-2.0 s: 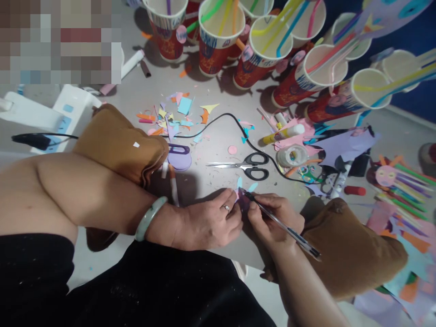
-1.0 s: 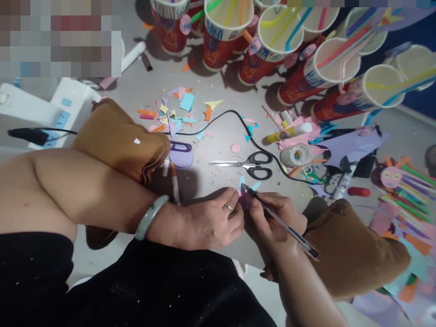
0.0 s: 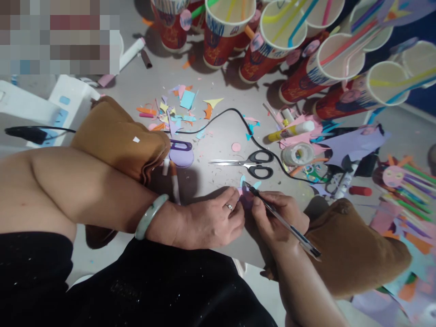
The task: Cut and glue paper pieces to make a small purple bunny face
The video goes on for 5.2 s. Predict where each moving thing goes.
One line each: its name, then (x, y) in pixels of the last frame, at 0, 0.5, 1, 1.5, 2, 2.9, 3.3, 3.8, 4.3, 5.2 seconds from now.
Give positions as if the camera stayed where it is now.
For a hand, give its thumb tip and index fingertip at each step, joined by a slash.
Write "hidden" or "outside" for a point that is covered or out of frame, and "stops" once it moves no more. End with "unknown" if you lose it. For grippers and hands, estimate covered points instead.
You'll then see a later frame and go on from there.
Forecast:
clear pen with black grip: (283, 221) (284, 222) (282, 221) (283, 222) (290, 229) (304, 229) (303, 231) (293, 226) stops
right hand: (253, 196)/(258, 194) (252, 196)/(258, 193) (252, 196)/(258, 193) (253, 197)/(259, 195) (256, 200)/(261, 200) (268, 199)/(274, 199) (266, 200)/(272, 202) (259, 199)/(265, 200) stops

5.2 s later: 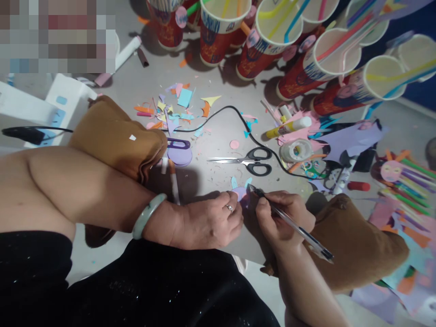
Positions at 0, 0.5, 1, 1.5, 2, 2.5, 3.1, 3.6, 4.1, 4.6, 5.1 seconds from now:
clear pen with black grip: (291, 223) (289, 222) (291, 223) (291, 224) (290, 225) (290, 226) (294, 226) (295, 227) (301, 222) (272, 193) (282, 189)
small purple paper bunny face: (240, 193) (241, 194) (241, 193) (241, 194) (240, 193) (241, 193) (240, 193) (241, 194) (243, 198) (249, 212) (246, 209)
black-handled scissors: (245, 161) (245, 161) (245, 161) (245, 161) (245, 161) (245, 161) (245, 161) (245, 161) (245, 161) (245, 161) (261, 156)
right hand: (259, 196)/(265, 196) (257, 196)/(263, 196) (258, 196)/(264, 197) (259, 197)/(264, 197) (257, 197)/(262, 198) (256, 198)/(263, 200) (259, 198)/(266, 198) (258, 199)/(264, 200) (277, 193)/(275, 185) (260, 183)/(260, 168) (270, 177)/(276, 166)

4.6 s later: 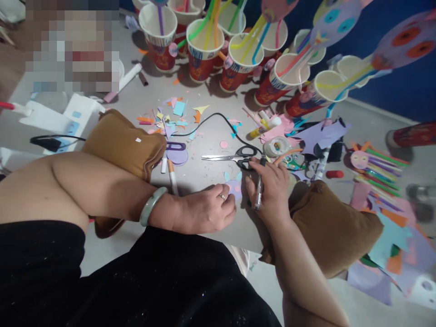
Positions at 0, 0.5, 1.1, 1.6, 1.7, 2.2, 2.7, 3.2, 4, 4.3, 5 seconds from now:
clear pen with black grip: (260, 183) (268, 179) (273, 182) (272, 182) (273, 183) (275, 184) (270, 192) (267, 201) (264, 182) (261, 183) (290, 196)
small purple paper bunny face: (234, 188) (234, 185) (235, 185) (234, 184) (235, 183) (237, 175) stops
black-handled scissors: (234, 158) (248, 154) (249, 155) (249, 155) (249, 155) (249, 155) (249, 155) (249, 155) (250, 150) stops
left hand: (225, 214)/(233, 203) (223, 218)/(233, 200) (222, 224)/(231, 202) (222, 223)/(231, 201) (223, 220)/(232, 200) (220, 220)/(234, 198) (221, 217)/(239, 191) (221, 216)/(238, 190) (221, 221)/(233, 194) stops
right hand: (249, 177)/(248, 163) (258, 171)/(262, 162) (261, 170)/(268, 163) (264, 170)/(265, 164) (265, 171)/(265, 164) (267, 171)/(266, 166) (258, 180)/(254, 174) (253, 185)/(245, 176) (254, 175)/(253, 164) (252, 174)/(254, 159) (268, 178)/(264, 169)

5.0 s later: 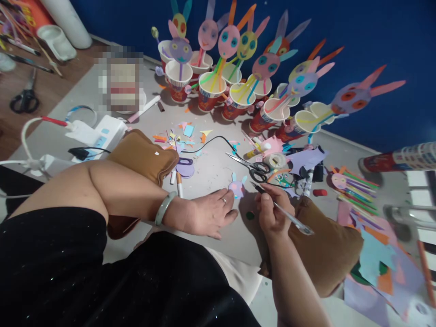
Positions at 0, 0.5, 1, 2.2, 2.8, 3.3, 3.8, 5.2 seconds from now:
clear pen with black grip: (283, 211) (282, 208) (283, 205) (280, 136) (228, 147) (234, 157) stops
right hand: (263, 193)/(259, 185) (261, 191)/(259, 188) (260, 190)/(260, 187) (260, 142)/(256, 138) (230, 156)/(225, 156) (251, 134)/(255, 134) (253, 134)/(252, 137) (180, 184)/(186, 183)

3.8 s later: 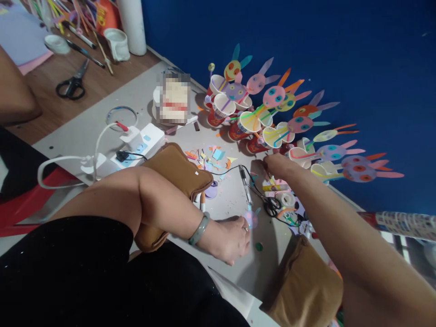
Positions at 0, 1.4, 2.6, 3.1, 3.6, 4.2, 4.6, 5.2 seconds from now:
clear pen with black grip: (246, 185) (246, 185) (273, 225) (273, 218) (272, 219) (282, 238) (269, 229) (274, 231)
left hand: (233, 254)/(238, 241) (230, 262)/(242, 244) (229, 262)/(245, 240) (228, 260)/(243, 238) (227, 260)/(245, 238) (228, 259)/(246, 237) (232, 260)/(249, 238) (249, 273)/(252, 241)
right hand: (270, 170)/(267, 172) (203, 204)/(209, 204) (270, 226)/(260, 223) (281, 225)/(271, 214) (271, 227)/(269, 217) (280, 229)/(278, 230) (270, 225)/(270, 215) (280, 227)/(273, 229)

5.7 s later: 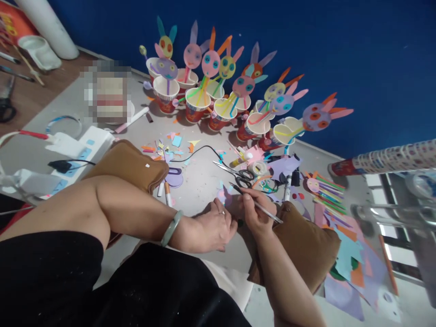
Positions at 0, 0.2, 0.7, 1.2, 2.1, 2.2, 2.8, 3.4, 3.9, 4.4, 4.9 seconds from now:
clear pen with black grip: (258, 204) (274, 211) (263, 204) (254, 215) (246, 214) (246, 215) (248, 214) stops
left hand: (225, 246)/(233, 217) (222, 250)/(234, 218) (204, 244)/(225, 221) (222, 229)/(226, 220) stops
right hand: (244, 194)/(240, 189) (251, 200)/(251, 193) (248, 194)/(248, 194) (233, 202)/(235, 199) (226, 201)/(229, 199) (226, 201)/(229, 198) (228, 202)/(230, 198) stops

